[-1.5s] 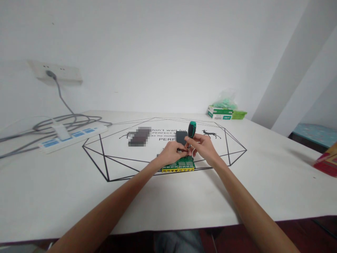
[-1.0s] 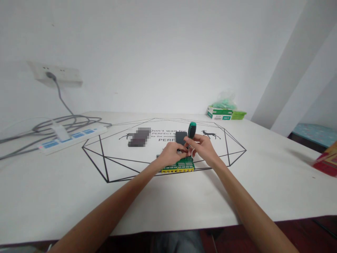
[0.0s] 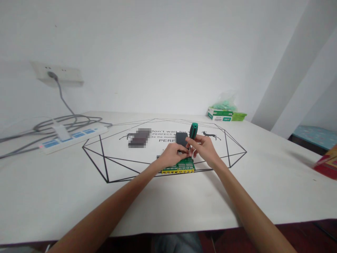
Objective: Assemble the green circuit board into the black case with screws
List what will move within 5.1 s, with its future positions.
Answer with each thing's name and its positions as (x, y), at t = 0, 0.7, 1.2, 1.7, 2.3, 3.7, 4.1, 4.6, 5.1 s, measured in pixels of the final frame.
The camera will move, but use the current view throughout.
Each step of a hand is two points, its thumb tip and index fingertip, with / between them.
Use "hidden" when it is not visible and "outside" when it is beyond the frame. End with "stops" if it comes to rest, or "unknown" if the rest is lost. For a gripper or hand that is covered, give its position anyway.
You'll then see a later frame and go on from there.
green and black screwdriver: (192, 137) (193, 137) (192, 137) (193, 137) (195, 136) (197, 134) (196, 135) (200, 132) (189, 138)
green circuit board with yellow ports: (178, 166) (179, 165) (179, 166) (179, 166) (179, 166) (178, 165) (178, 165) (179, 165) (194, 170)
black case base tray: (175, 162) (175, 161) (175, 162) (176, 162) (176, 162) (175, 163) (175, 163) (175, 163) (190, 168)
left hand: (188, 155)/(191, 157) (190, 155)/(192, 156) (189, 155)/(191, 157) (188, 154)/(191, 156) (190, 157)/(192, 157) (163, 145)/(162, 146) (165, 153)/(164, 153) (168, 160)/(167, 158) (182, 163)/(180, 162)
right hand: (186, 138)/(188, 145) (185, 139)/(188, 144) (185, 140)/(187, 143) (185, 139)/(188, 145) (188, 136)/(190, 144) (191, 133)/(190, 140) (191, 132)/(190, 140) (195, 130)/(194, 139) (184, 139)/(188, 147)

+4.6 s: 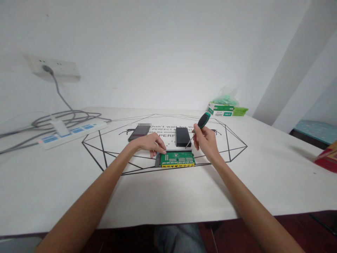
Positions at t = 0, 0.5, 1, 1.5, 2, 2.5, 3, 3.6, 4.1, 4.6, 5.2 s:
green and black screwdriver: (199, 126) (188, 133) (188, 134) (187, 134) (185, 135) (186, 135) (186, 135) (188, 135) (186, 135) (188, 134) (191, 135)
green circuit board with yellow ports: (178, 160) (193, 164) stops
black case base tray: (174, 158) (189, 163) stops
left hand: (167, 155)/(166, 153) (181, 158)/(180, 157) (181, 158)/(180, 157) (184, 156)/(184, 156) (184, 156)/(182, 156) (184, 156)/(184, 155) (186, 155)/(184, 154) stops
right hand: (194, 125)/(193, 134) (183, 134)/(187, 142) (181, 136)/(186, 143) (180, 139)/(184, 144) (178, 141)/(182, 146) (179, 140)/(182, 146) (178, 141)/(180, 145) (180, 137)/(185, 146) (180, 139)/(182, 142) (180, 139)/(182, 143) (180, 137)/(182, 140)

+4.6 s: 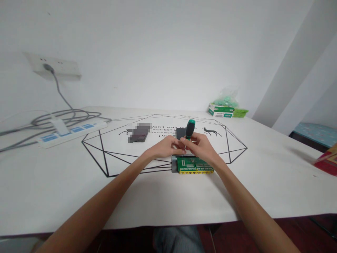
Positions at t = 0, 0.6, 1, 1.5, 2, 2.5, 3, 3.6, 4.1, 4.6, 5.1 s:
green and black screwdriver: (189, 135) (191, 136) (194, 137) (190, 136) (193, 137) (192, 137) (197, 139) (199, 137) (202, 136) (212, 134) (212, 135)
left hand: (186, 154)/(187, 154) (187, 154)/(185, 156) (187, 154)/(187, 155) (187, 154)/(186, 153) (187, 154)/(184, 158) (185, 158)/(187, 160) (184, 156)/(185, 157) (181, 158)/(183, 159) (183, 158)/(184, 160) (178, 156)/(179, 160) (181, 156)/(177, 161)
right hand: (181, 139)/(183, 144) (181, 138)/(183, 141) (181, 138)/(183, 142) (180, 140)/(183, 145) (180, 140)/(182, 145) (181, 140)/(182, 144) (180, 139)/(184, 145) (184, 134)/(190, 146) (186, 132)/(191, 144) (195, 126)/(199, 139) (198, 128)/(200, 139)

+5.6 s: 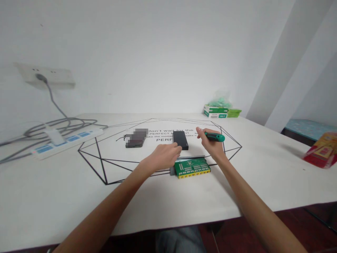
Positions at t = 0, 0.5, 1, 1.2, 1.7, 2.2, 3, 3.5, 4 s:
green and black screwdriver: (211, 136) (206, 146) (208, 149) (209, 149) (207, 151) (205, 154) (204, 156) stops
green circuit board with yellow ports: (192, 168) (192, 168) (192, 168) (192, 168) (194, 167) (188, 165) (185, 152) (183, 145) (186, 140)
left hand: (178, 152)/(176, 155) (160, 146)/(160, 148) (157, 147)/(158, 149) (159, 144)/(159, 145) (194, 182)/(197, 156) (188, 175)/(188, 159) (183, 162)/(183, 147) (182, 153)/(178, 138) (177, 147)/(174, 131)
right hand: (197, 129)/(199, 140) (198, 142)/(203, 146) (203, 148)/(206, 150) (204, 149)/(207, 150) (207, 148)/(205, 150) (210, 150)/(201, 149) (192, 153)/(195, 145) (190, 155)/(195, 141) (193, 150)/(198, 135)

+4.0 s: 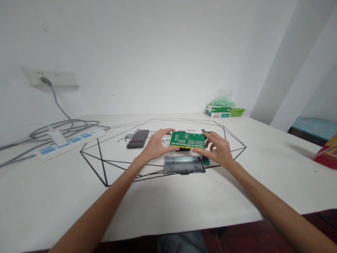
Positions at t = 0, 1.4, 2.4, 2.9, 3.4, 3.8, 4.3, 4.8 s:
green circuit board with yellow ports: (187, 141) (187, 142) (186, 144) (185, 144) (185, 145) (186, 139) (186, 141) (187, 160)
left hand: (178, 148)/(176, 132) (179, 151)/(176, 136) (176, 134)/(169, 152) (176, 134)/(169, 153) (177, 153)/(175, 136) (175, 147)/(177, 133) (175, 149)/(176, 135) (178, 171)/(177, 156)
right hand: (195, 151)/(200, 136) (196, 149)/(197, 135) (199, 137)/(206, 156) (200, 137)/(207, 154) (194, 153)/(196, 138) (195, 147)/(198, 133) (195, 148)/(198, 134) (197, 167)/(197, 156)

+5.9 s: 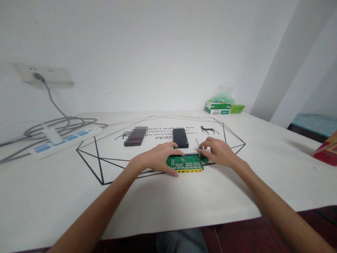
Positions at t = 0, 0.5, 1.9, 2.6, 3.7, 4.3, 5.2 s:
green and black screwdriver: (203, 154) (207, 153) (178, 138) (175, 140) stops
left hand: (177, 177)/(183, 156) (166, 139)/(167, 139) (154, 149)/(159, 150) stops
right hand: (199, 150)/(200, 150) (215, 154)/(201, 153) (177, 137)/(182, 135) (172, 142)/(177, 139) stops

